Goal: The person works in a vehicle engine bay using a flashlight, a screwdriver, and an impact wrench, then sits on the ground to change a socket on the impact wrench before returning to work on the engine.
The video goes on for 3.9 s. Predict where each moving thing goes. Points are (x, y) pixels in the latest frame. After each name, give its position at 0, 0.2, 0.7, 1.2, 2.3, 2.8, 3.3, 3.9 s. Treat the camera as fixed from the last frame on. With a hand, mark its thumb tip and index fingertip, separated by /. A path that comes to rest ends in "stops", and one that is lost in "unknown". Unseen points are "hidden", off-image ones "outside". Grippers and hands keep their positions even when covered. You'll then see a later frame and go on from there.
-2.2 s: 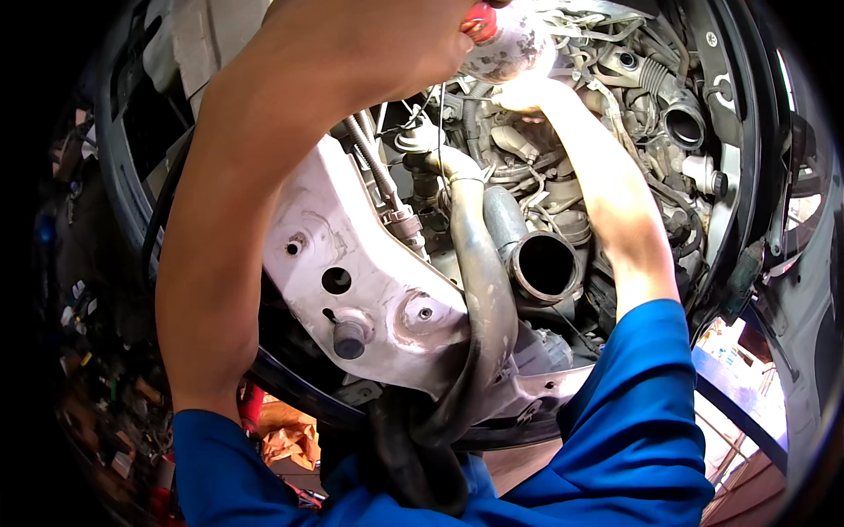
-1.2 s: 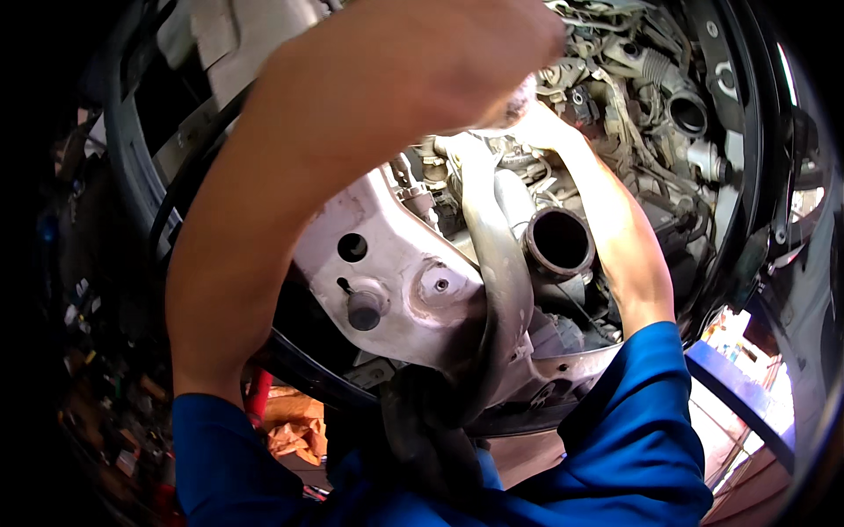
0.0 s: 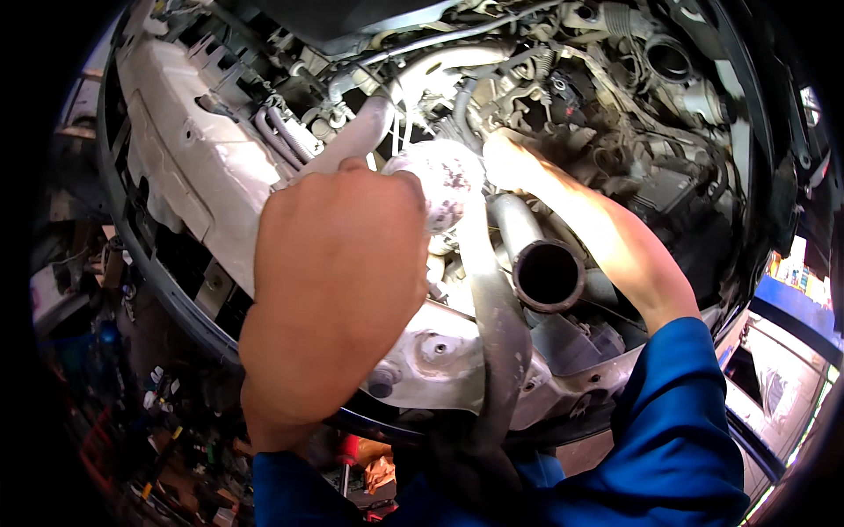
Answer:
work light with red handle: (433, 187) (428, 164) (412, 155) (319, 56) (363, 62) (366, 51) (381, 62) (361, 85)
left hand: (418, 234)/(402, 204) (427, 227)/(403, 201) (390, 226)/(389, 173) (280, 101)/(298, 39) (298, 118)/(307, 92) (308, 109)/(313, 91) (318, 102)/(320, 91) (310, 105)/(306, 102)
right hand: (496, 169)/(506, 175) (512, 162)/(515, 166) (478, 141)/(483, 144) (488, 150)/(489, 150) (468, 148)/(471, 147) (462, 143)/(465, 142) (465, 143)/(469, 146) (454, 141)/(457, 140)

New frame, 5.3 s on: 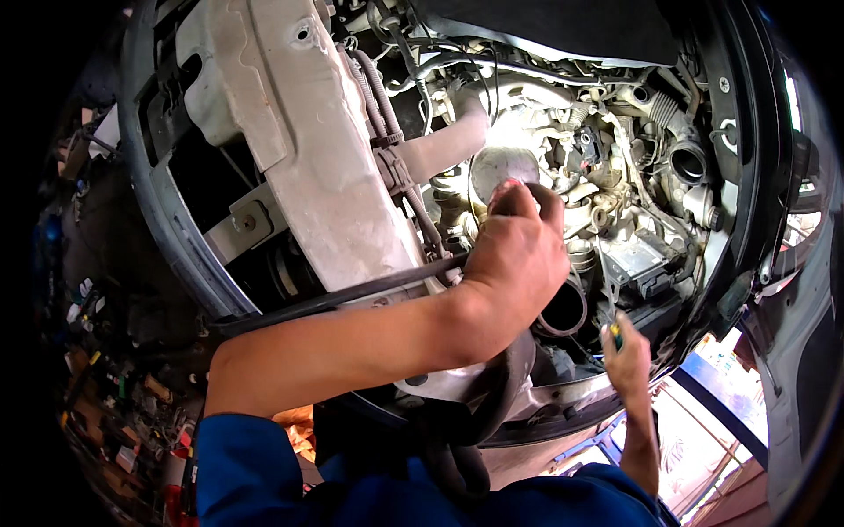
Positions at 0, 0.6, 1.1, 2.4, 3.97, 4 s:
work light with red handle: (506, 182) (529, 176) (557, 199) (548, 188) (535, 179) (529, 181)
long screwdriver with green and yellow handle: (612, 316) (612, 392) (612, 394) (620, 375) (631, 349) (631, 350)
left hand: (513, 241)/(522, 218) (514, 228)/(527, 215) (535, 206)/(555, 187) (534, 204)/(540, 199) (526, 198)/(520, 177) (523, 193)/(517, 171)
right hand: (607, 328)/(617, 313) (610, 386)/(610, 374) (618, 396)/(616, 378) (610, 384)/(616, 375) (610, 371)/(617, 359) (610, 371)/(617, 359)

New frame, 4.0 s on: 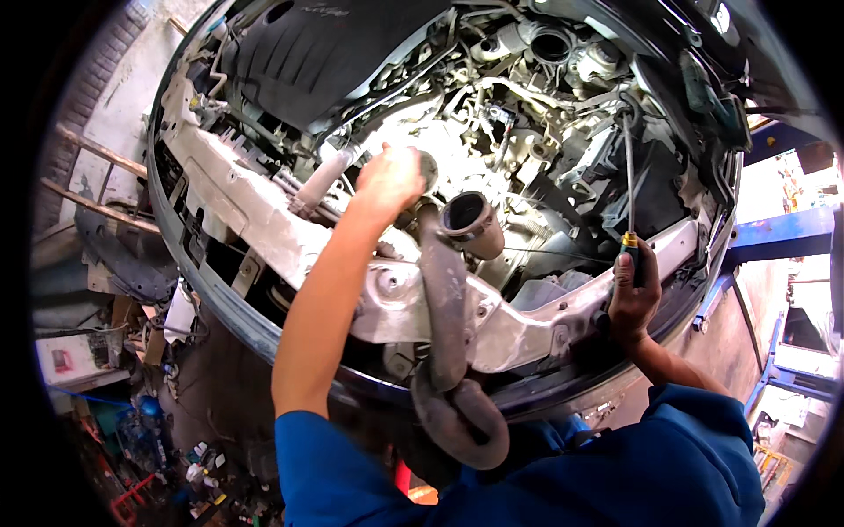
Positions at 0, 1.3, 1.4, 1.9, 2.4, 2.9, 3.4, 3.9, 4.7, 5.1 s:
work light with red handle: (421, 167) (393, 167) (389, 168) (393, 167) (391, 169) (393, 165) (400, 165) (390, 150) (323, 163) (374, 169)
long screwdriver with green and yellow handle: (630, 221) hidden hidden hidden hidden hidden (449, 145) (420, 173) (410, 173) (397, 166)
left hand: (420, 177)/(409, 169) (371, 191)/(380, 175) (372, 191)/(382, 173) (374, 184)/(381, 168) (377, 185)/(379, 169) (375, 183)/(380, 166) (386, 186)/(387, 167) (347, 180)/(346, 138) (296, 217)/(301, 173) (348, 231)/(350, 200)
right hand: (625, 257)/(629, 243) (446, 165)/(448, 156) (422, 170)/(423, 160) (390, 176)/(387, 165) (380, 176)/(372, 163) (425, 170)/(416, 154) (397, 170)/(389, 159) (422, 166)/(416, 161) (430, 165)/(410, 150) (415, 169)/(394, 150)

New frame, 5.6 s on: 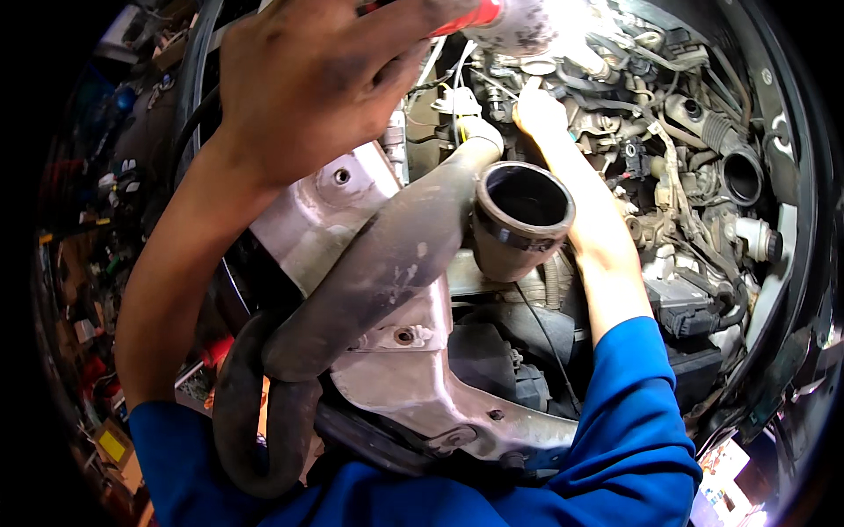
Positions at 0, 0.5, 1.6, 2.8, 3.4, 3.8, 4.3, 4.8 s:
work light with red handle: (504, 16) outside (523, 18) (506, 25) (506, 34) (507, 36) (523, 46) (490, 21)
long screwdriver with green and yellow handle: (504, 91) (530, 87) (530, 99) (514, 115) (508, 155) (530, 159) (557, 165) (610, 165)
left hand: (406, 24)/outside outside (424, 17)/outside (420, 47)/(482, 19) (406, 51)/(467, 10) (427, 53)/(486, 18) (447, 51)/(496, 18) (407, 35)/outside
right hand: (524, 97)/(540, 85) (514, 100)/(528, 97) (535, 116)/(547, 87) (531, 110)/(532, 109) (526, 177)/(528, 175) (516, 198)/(523, 201) (577, 191)/(581, 193) (633, 196)/(635, 201)

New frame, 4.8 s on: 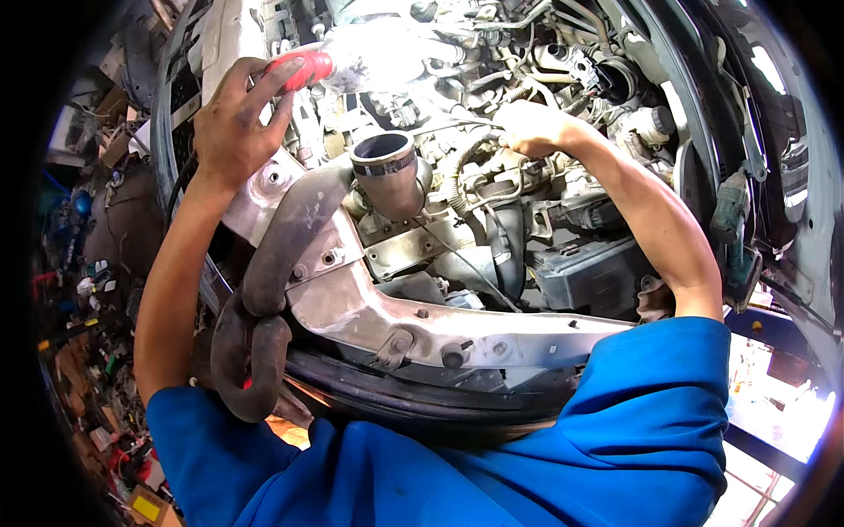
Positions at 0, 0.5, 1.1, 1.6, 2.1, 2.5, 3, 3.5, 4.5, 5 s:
work light with red handle: (335, 62) (330, 54) (282, 24) (247, 43) (250, 44) (253, 45) (257, 46) (257, 46) (257, 46) (245, 42)
long screwdriver with green and yellow handle: (480, 123) (498, 118) hidden hidden (458, 87) (480, 105) (435, 89) (265, 107) (259, 109) (669, 205)
wiring harness with black connector: (477, 140) (489, 134) hidden hidden hidden (366, 80) (313, 120) (265, 140) (250, 151) (249, 157)
left hand: (289, 90)/(297, 62) (288, 83)/(292, 56) (245, 58)/(250, 31) (227, 76)/(230, 36) (492, 73)/(503, 46) (348, 73)/(311, 58) (285, 126)/(244, 121) (256, 121)/(249, 111) (222, 145)/(220, 133) (216, 64)/(208, 63)
right hand: (508, 137)/(514, 141) (520, 138)/(529, 134) (460, 137)/(440, 132) (425, 138)/(414, 129) (414, 114)/(407, 105) (428, 130)/(407, 106) (493, 108)/(455, 77) (273, 158)/(278, 126) (272, 131)/(273, 109) (639, 209)/(628, 188)

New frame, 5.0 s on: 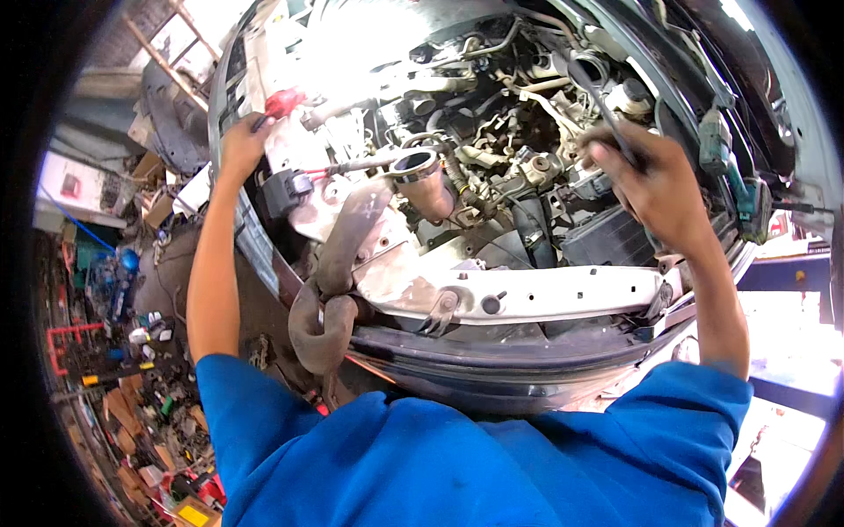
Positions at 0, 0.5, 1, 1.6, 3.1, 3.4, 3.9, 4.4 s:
work light with red handle: (295, 96) (529, 31) (556, 124) (507, 116) (350, 94) (313, 74) (337, 83) (385, 47)
long screwdriver with green and yellow handle: (620, 140) (722, 222) (694, 187) (681, 191) (655, 165) (521, 118) (520, 114) (643, 255)
left hand: (274, 115)/(264, 115) (498, 42)/(471, 30) (545, 136)/(528, 123) (501, 119)/(484, 106) (336, 98)/(327, 90) (302, 87)/(295, 80) (322, 105)/(316, 89) (373, 75)/(356, 66)
right hand: (594, 148)/(589, 140) (712, 198)/(691, 189) (685, 198)/(681, 199) (682, 208)/(682, 200) (659, 179)/(664, 178) (535, 128)/(541, 124) (537, 129)/(541, 128) (637, 274)/(621, 261)

